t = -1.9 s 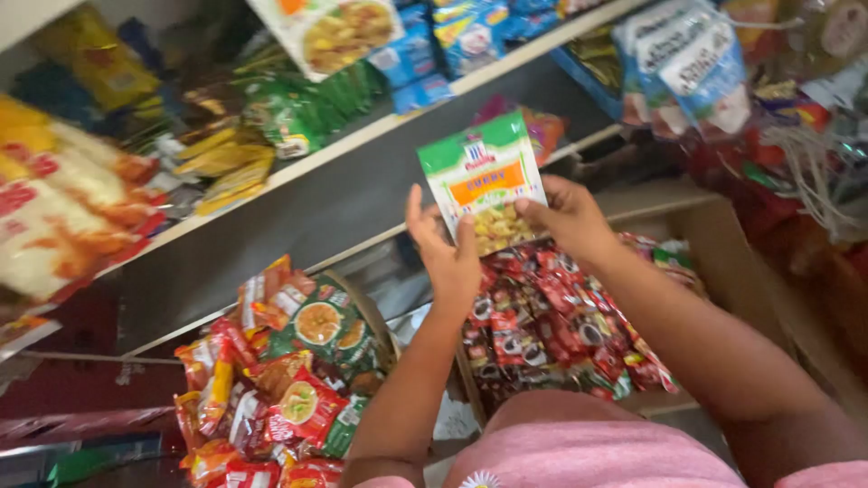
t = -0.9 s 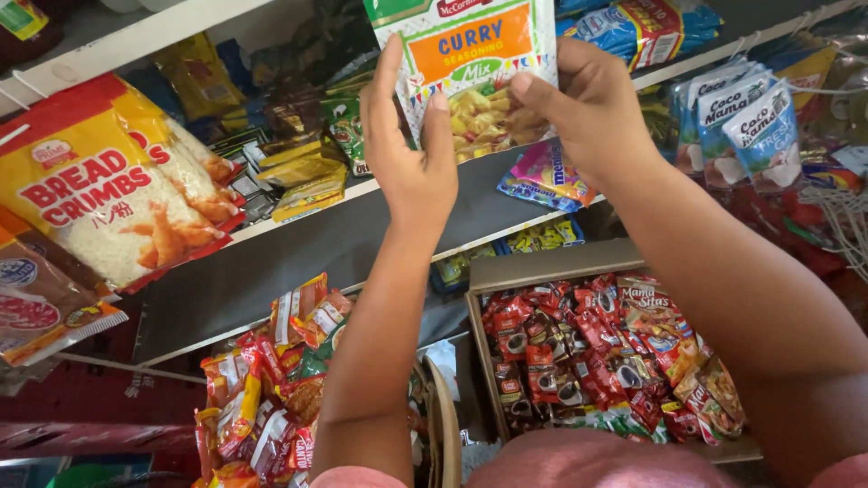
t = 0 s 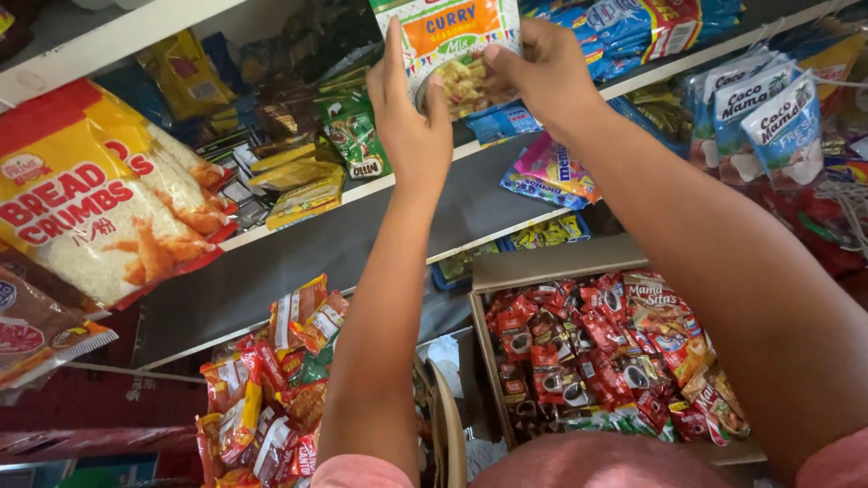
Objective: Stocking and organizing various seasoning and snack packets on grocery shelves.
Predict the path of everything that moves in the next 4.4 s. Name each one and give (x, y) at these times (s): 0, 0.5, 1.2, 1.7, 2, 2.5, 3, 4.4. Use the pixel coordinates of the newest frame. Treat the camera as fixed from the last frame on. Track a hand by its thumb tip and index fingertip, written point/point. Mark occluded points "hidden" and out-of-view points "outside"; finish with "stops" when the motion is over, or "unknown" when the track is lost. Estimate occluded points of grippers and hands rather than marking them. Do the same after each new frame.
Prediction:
McCormick curry seasoning packet: (450, 34) (450, 28) (433, 38) stops
McCormick Caldereta recipe mix packet: (715, 295) (715, 295) (715, 295) (715, 295) (715, 295) (715, 295) (698, 290) (617, 267)
left hand: (433, 76)/(392, 25) (438, 83)/(399, 34) (471, 148)/(436, 119) (640, 239)/(643, 231) (687, 303)/(689, 298) (694, 322)/(687, 303) (692, 320)/(685, 309) (586, 282)/(570, 260)
right hand: (488, 50)/(485, 47) (491, 57)/(489, 61) (520, 122)/(521, 133) (643, 245)/(636, 246) (688, 312)/(682, 314) (716, 352)/(710, 350) (709, 358)/(705, 355) (630, 287)/(621, 272)

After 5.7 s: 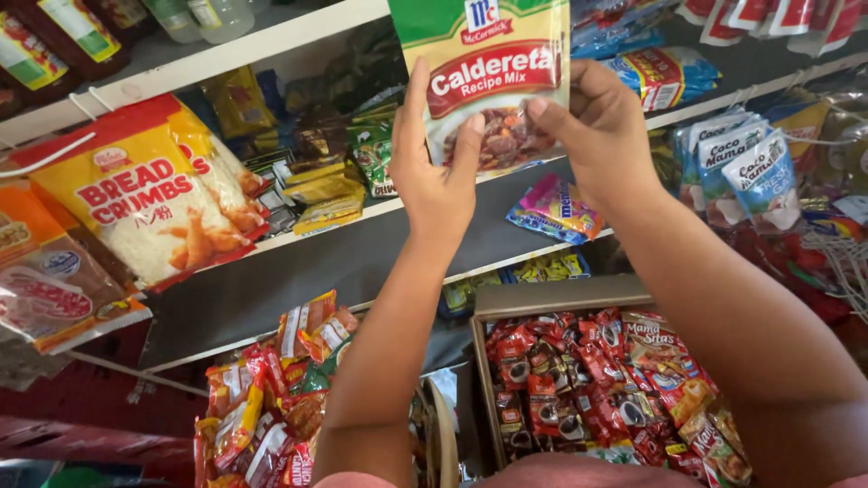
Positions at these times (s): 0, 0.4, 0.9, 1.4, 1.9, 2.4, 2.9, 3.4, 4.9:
McCormick Caldereta recipe mix packet: (488, 75) (476, 86) (466, 66) (467, 59) (479, 54) stops
left hand: (475, 117)/(424, 70) (474, 130)/(429, 83) (463, 111)/(418, 60) (460, 110)/(423, 67) (442, 145)/(436, 115) (543, 222)/(546, 215) (660, 318)/(661, 312) (706, 375)/(706, 368) (697, 387)/(697, 385)
right hand: (536, 104)/(541, 84) (525, 119)/(526, 102) (499, 88)/(499, 82) (498, 84)/(501, 88) (513, 114)/(510, 117) (564, 224)/(560, 224) (662, 333)/(656, 333) (711, 390)/(704, 387) (709, 410)/(706, 402)

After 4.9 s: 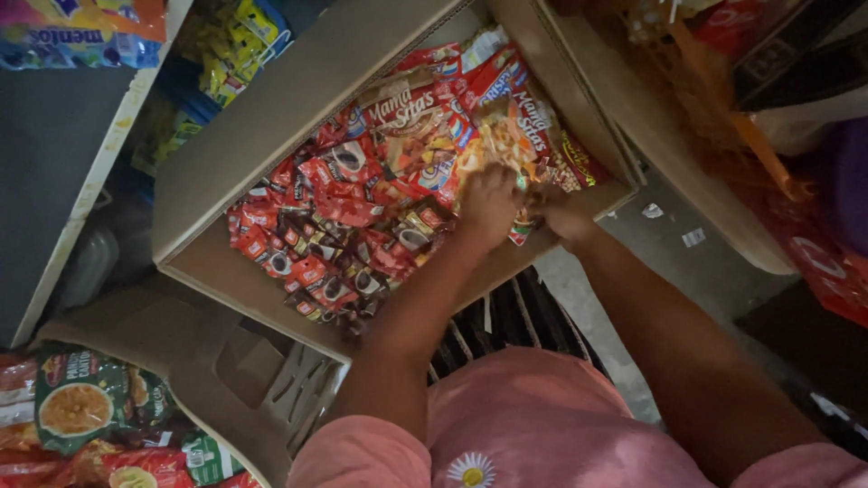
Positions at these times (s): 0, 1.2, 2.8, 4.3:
Mama Sita's Kare-Kare mix packet: (488, 160) (437, 253) hidden hidden
left hand: (509, 200)/(509, 190) (413, 265)/(371, 250) unknown
right hand: (528, 208)/(524, 195) (462, 300)/(466, 274) unknown

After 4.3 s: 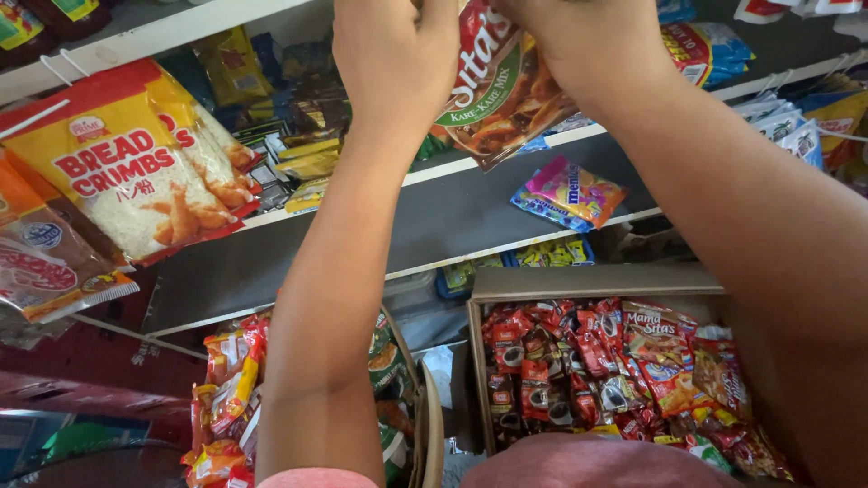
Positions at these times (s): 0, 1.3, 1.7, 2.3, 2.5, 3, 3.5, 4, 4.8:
Mama Sita's Kare-Kare mix packet: (491, 75) (486, 77) (489, 75) (473, 73) (466, 74) stops
Mama Sita's Palabok mix packet: (722, 377) (722, 377) (722, 377) (722, 377) (722, 377) (722, 377) (722, 377) (696, 373) (692, 381)
left hand: outside/(426, 8) outside/(435, 6) (447, 8)/(434, 17) (475, 88)/(438, 56) (543, 157)/(531, 132) (673, 344)/(672, 338) (687, 382)/(690, 365) (689, 382)/(682, 376) (685, 421)/(686, 418)

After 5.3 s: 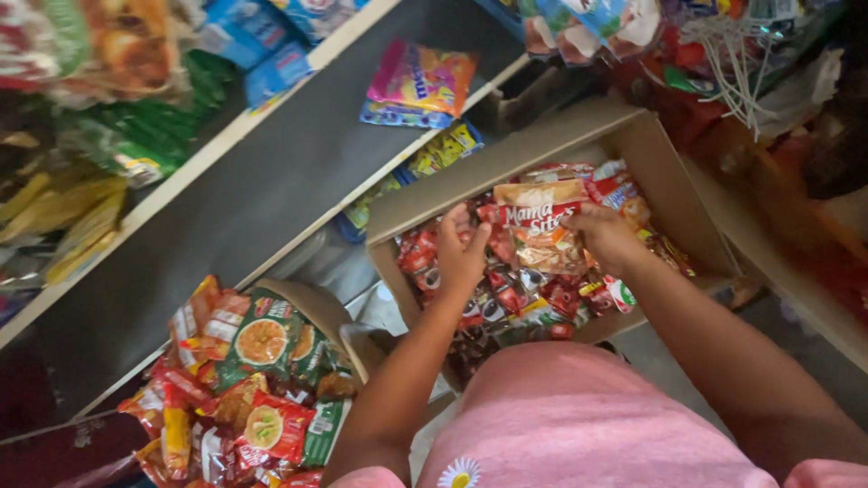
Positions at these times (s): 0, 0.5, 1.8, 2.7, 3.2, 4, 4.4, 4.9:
Mama Sita's Palabok mix packet: (542, 226) (430, 214) outside (54, 44) (156, 11) hidden hidden hidden
left hand: (486, 225)/(467, 207) (367, 221)/(366, 212) outside outside unknown
right hand: (566, 219)/(562, 219) (462, 175)/(456, 183) outside unknown

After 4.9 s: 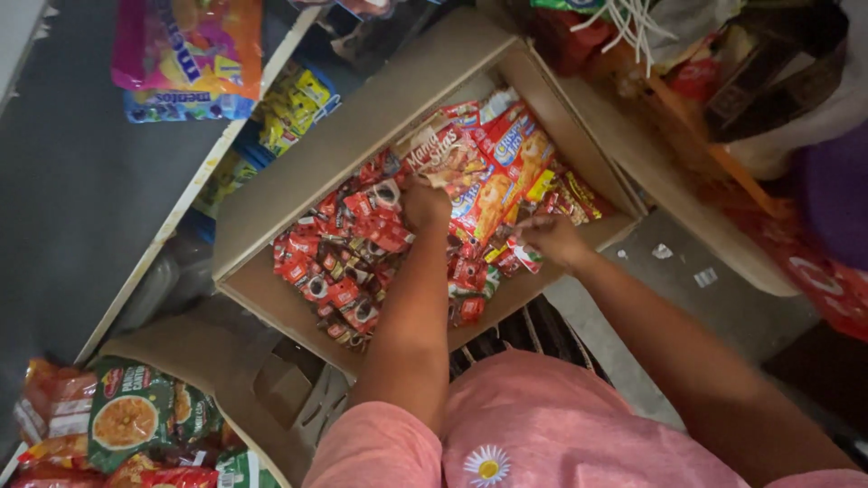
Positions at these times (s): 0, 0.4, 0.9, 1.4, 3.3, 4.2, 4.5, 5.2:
left hand: (441, 189)/(420, 183) (467, 186)/(452, 171) (452, 199)/(443, 186) (461, 192)/(428, 194) unknown

